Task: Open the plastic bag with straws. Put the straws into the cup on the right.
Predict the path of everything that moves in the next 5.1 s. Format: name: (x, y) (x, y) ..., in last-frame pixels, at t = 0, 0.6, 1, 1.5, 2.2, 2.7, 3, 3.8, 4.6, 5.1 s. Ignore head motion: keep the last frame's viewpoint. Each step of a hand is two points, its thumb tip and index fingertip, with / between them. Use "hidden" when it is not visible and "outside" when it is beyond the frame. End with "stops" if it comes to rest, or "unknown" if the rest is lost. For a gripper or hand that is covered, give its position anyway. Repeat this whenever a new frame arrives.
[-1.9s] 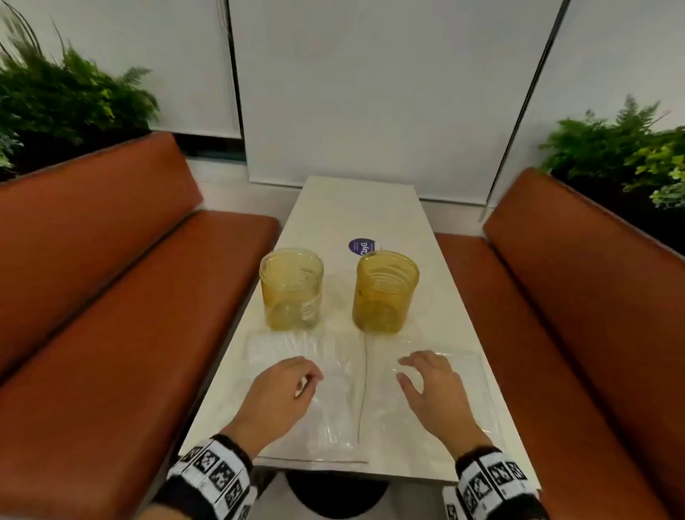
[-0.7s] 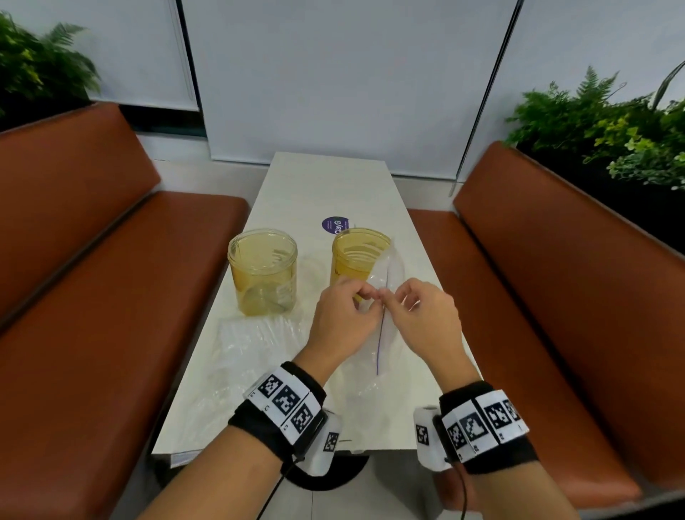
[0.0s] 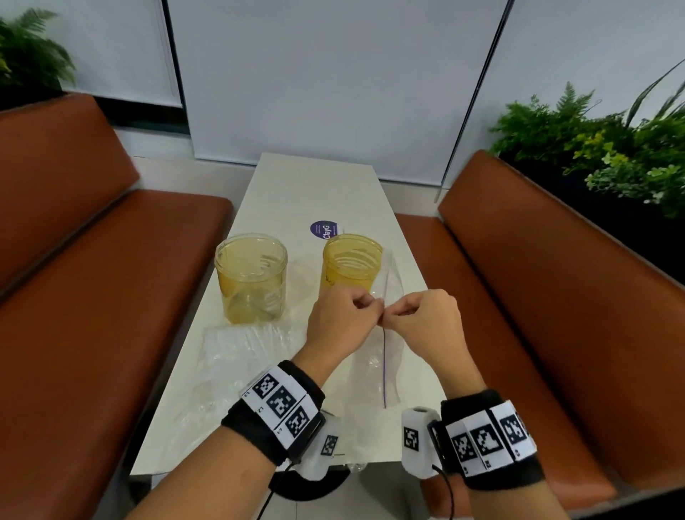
clear zip plastic bag: (377, 359) (373, 367) (365, 357) (376, 345) (368, 342) (364, 342) (359, 355) (349, 359) (321, 351) (324, 349)
bunch of clear straws: hidden hidden hidden hidden hidden (349, 285) (345, 262) (355, 196) (424, 138) (363, 229)
left hand: (381, 299)/(378, 316) (369, 305)/(369, 324) (359, 297)/(358, 318) (351, 283)/(360, 284) (326, 292)/(353, 267) (371, 296)/(352, 270) (386, 287)/(351, 269) (349, 301)/(320, 283) (286, 315)/(276, 296) (296, 302)/(289, 286)
right hand: (379, 313)/(384, 319) (375, 290)/(382, 319) (378, 289)/(385, 318) (413, 281)/(399, 274) (374, 263)/(377, 263) (343, 277)/(349, 276) (326, 226)/(330, 227) (335, 159)/(370, 176) (432, 101)/(457, 121) (350, 195)/(375, 217)

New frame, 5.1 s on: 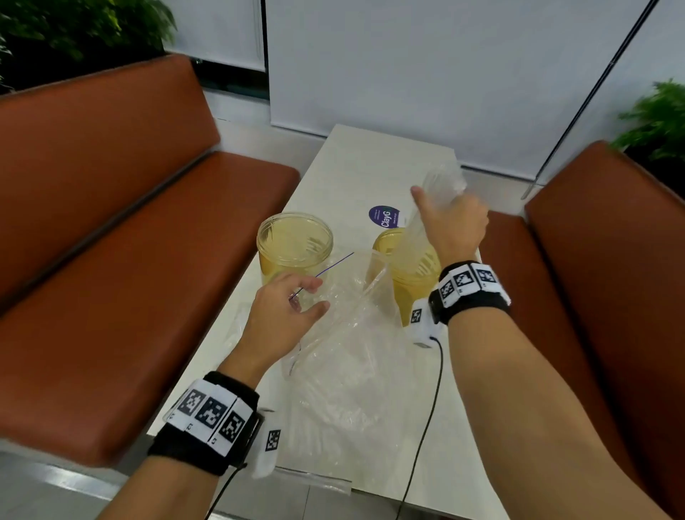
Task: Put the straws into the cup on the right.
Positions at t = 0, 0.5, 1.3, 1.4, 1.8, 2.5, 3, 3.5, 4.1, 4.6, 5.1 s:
clear zip plastic bag: (348, 365) (355, 366) (363, 373) (366, 372) (364, 388) (356, 384) (353, 384) (351, 373) (348, 373) (348, 371) (348, 365)
bunch of clear straws: (423, 227) (405, 256) (399, 252) (399, 252) (399, 252) (399, 252) (399, 252) (399, 252) (399, 252) hidden hidden
bunch of clear straws: hidden hidden hidden hidden (340, 285) (325, 278) (365, 179) (482, 136) (536, 113) (436, 214) (423, 236)
left hand: (328, 302)/(323, 282) (312, 300)/(331, 281) (315, 293)/(335, 270) (329, 294)/(337, 271) (384, 305)/(348, 286) (360, 309)/(346, 275) (360, 322)/(341, 286) (342, 315)/(331, 284) (331, 311)/(325, 288) (333, 305)/(326, 284) (336, 299)/(331, 280)
right hand: (414, 184)/(440, 215) (411, 209)/(438, 237) (341, 315)/(348, 300) (349, 306)/(354, 296) (306, 248)/(313, 242) (292, 272)/(310, 278) (346, 88)/(348, 108) (517, 55)/(511, 66) (584, 50)/(592, 54) (454, 153)/(460, 160) (405, 206)/(433, 193)

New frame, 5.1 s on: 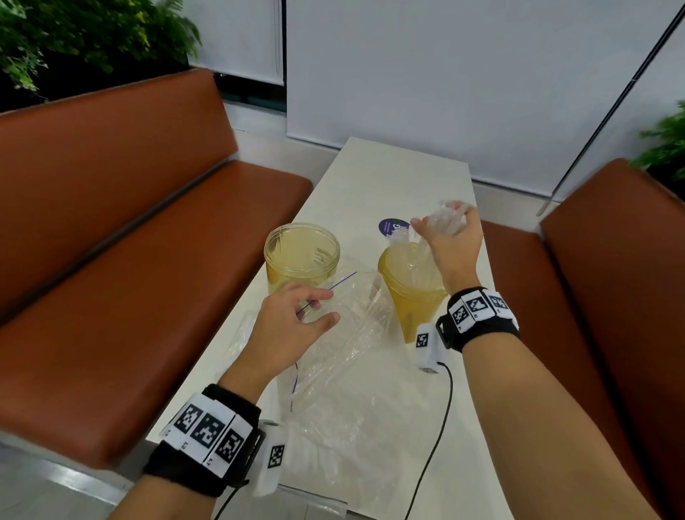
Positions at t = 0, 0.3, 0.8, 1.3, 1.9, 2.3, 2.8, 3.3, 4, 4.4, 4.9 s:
clear zip plastic bag: (348, 381) (354, 377) (355, 379) (370, 391) (372, 396) (371, 394) (361, 401) (365, 403) (347, 405) (352, 391) (350, 384)
bunch of clear straws: (430, 252) (411, 261) hidden hidden hidden hidden hidden hidden hidden hidden hidden
bunch of clear straws: hidden hidden hidden hidden hidden hidden (347, 277) (337, 277) (380, 207) (522, 99) (578, 91)
left hand: (339, 313)/(335, 293) (342, 308)/(338, 289) (314, 309)/(340, 290) (326, 299)/(354, 278) (321, 303)/(340, 276) (356, 316)/(345, 276) (382, 304)/(350, 294) (357, 297)/(366, 280) (364, 329)/(342, 297) (349, 323)/(337, 288) (347, 320)/(336, 288)
right hand: (413, 221)/(442, 209) (414, 225)/(413, 225) (393, 237)/(396, 231) (342, 337)/(370, 300) (346, 320)/(354, 310) (352, 278)/(359, 275) (325, 235)/(330, 237) (302, 281)/(327, 276) (361, 140)/(373, 153) (540, 19)/(541, 42) (577, 40)/(590, 58)

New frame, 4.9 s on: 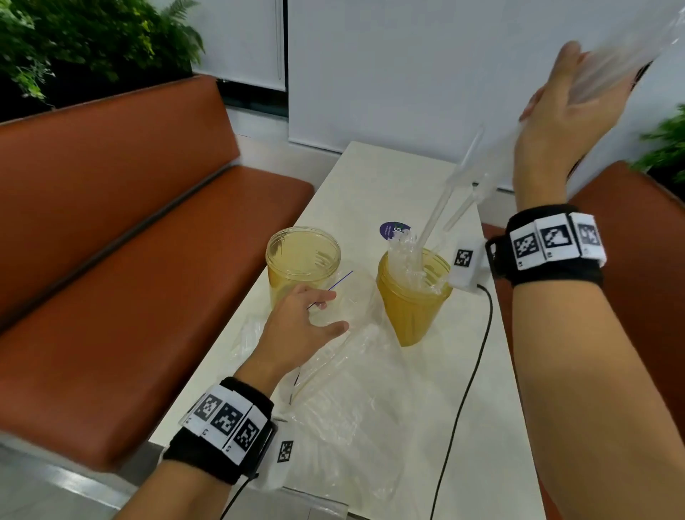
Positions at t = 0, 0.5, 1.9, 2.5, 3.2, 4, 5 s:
clear zip plastic bag: (351, 386) (350, 384) (362, 380) (356, 384) (358, 373) stops
bunch of clear straws: (573, 97) (457, 219) hidden hidden hidden hidden hidden
bunch of clear straws: hidden hidden hidden (356, 321) (453, 131) (440, 250) hidden
left hand: (347, 322)/(336, 291) (352, 318)/(341, 288) (321, 301)/(353, 277) (317, 298)/(343, 281) (313, 284)/(335, 281) (321, 293)/(340, 279) (312, 302)/(344, 282)
right hand: (569, 48)/(584, 64) (453, 174)/(463, 176) (372, 356)/(354, 317) (344, 341)/(336, 309) (442, 90)/(458, 58) (428, 231)/(437, 227) (370, 236)/(372, 242)

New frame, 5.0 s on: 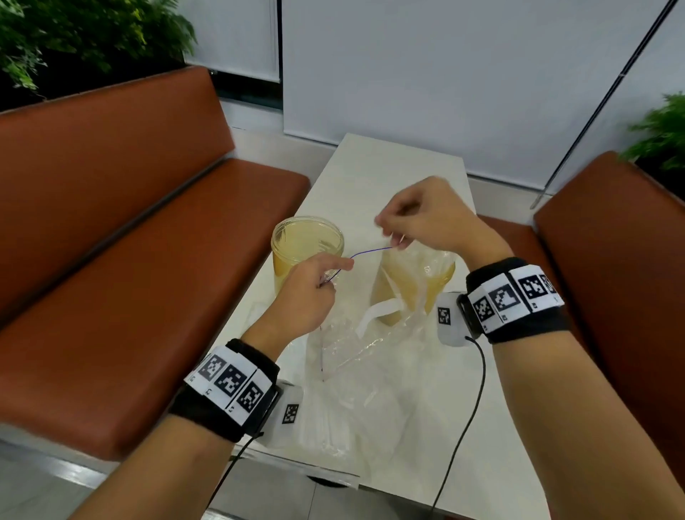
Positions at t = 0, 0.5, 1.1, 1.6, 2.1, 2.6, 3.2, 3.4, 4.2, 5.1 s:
clear zip plastic bag: (369, 348) (363, 365) (367, 371) (357, 358) (358, 349) (363, 346) (368, 343) (367, 347) (361, 358) (360, 352)
bunch of clear straws: hidden (346, 339) (365, 283) (508, 77) (457, 191) (443, 228) (425, 243) hidden hidden hidden
bunch of clear straws: hidden hidden hidden hidden hidden hidden hidden hidden (344, 330) (487, 111)
left hand: (321, 286)/(351, 267) (320, 287)/(350, 263) (313, 282)/(342, 270) (310, 287)/(335, 270) (313, 281)/(338, 264) (319, 280)/(344, 263) (323, 279)/(348, 260) (325, 284)/(350, 263) (324, 282)/(344, 257) (314, 289)/(337, 266)
right hand: (377, 221)/(379, 226) (349, 365)/(334, 345) (344, 272)/(343, 262) outside (471, 136)/(486, 133) (438, 198)/(436, 210) (423, 207)/(424, 203) (418, 210)/(419, 207) (332, 337)/(323, 318) (502, 61)/(518, 41)

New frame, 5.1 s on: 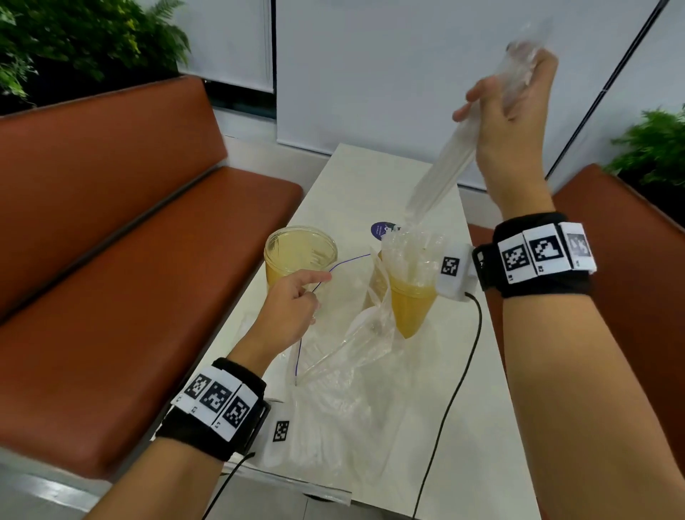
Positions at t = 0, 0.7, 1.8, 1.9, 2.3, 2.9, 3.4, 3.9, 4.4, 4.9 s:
bunch of clear straws: (476, 129) (439, 206) hidden hidden hidden hidden hidden hidden hidden hidden
bunch of clear straws: hidden hidden hidden hidden (324, 363) (351, 308) (466, 155) (440, 229) hidden hidden
left hand: (307, 301)/(330, 277) (307, 296)/(334, 274) (318, 292)/(344, 271) (319, 291)/(346, 271) (320, 303)/(353, 271) (299, 296)/(330, 271) (301, 299)/(329, 271) (304, 296)/(334, 268) (324, 306)/(352, 276) (328, 306)/(355, 271)
right hand: (490, 81)/(505, 63) (437, 167)/(444, 149) (390, 219)/(388, 224) (360, 265)/(364, 274) (321, 386)/(326, 364) (329, 298)/(337, 316) (476, 99)/(474, 103) (433, 210)/(457, 178) (416, 233)/(413, 220) (409, 247)/(403, 225)

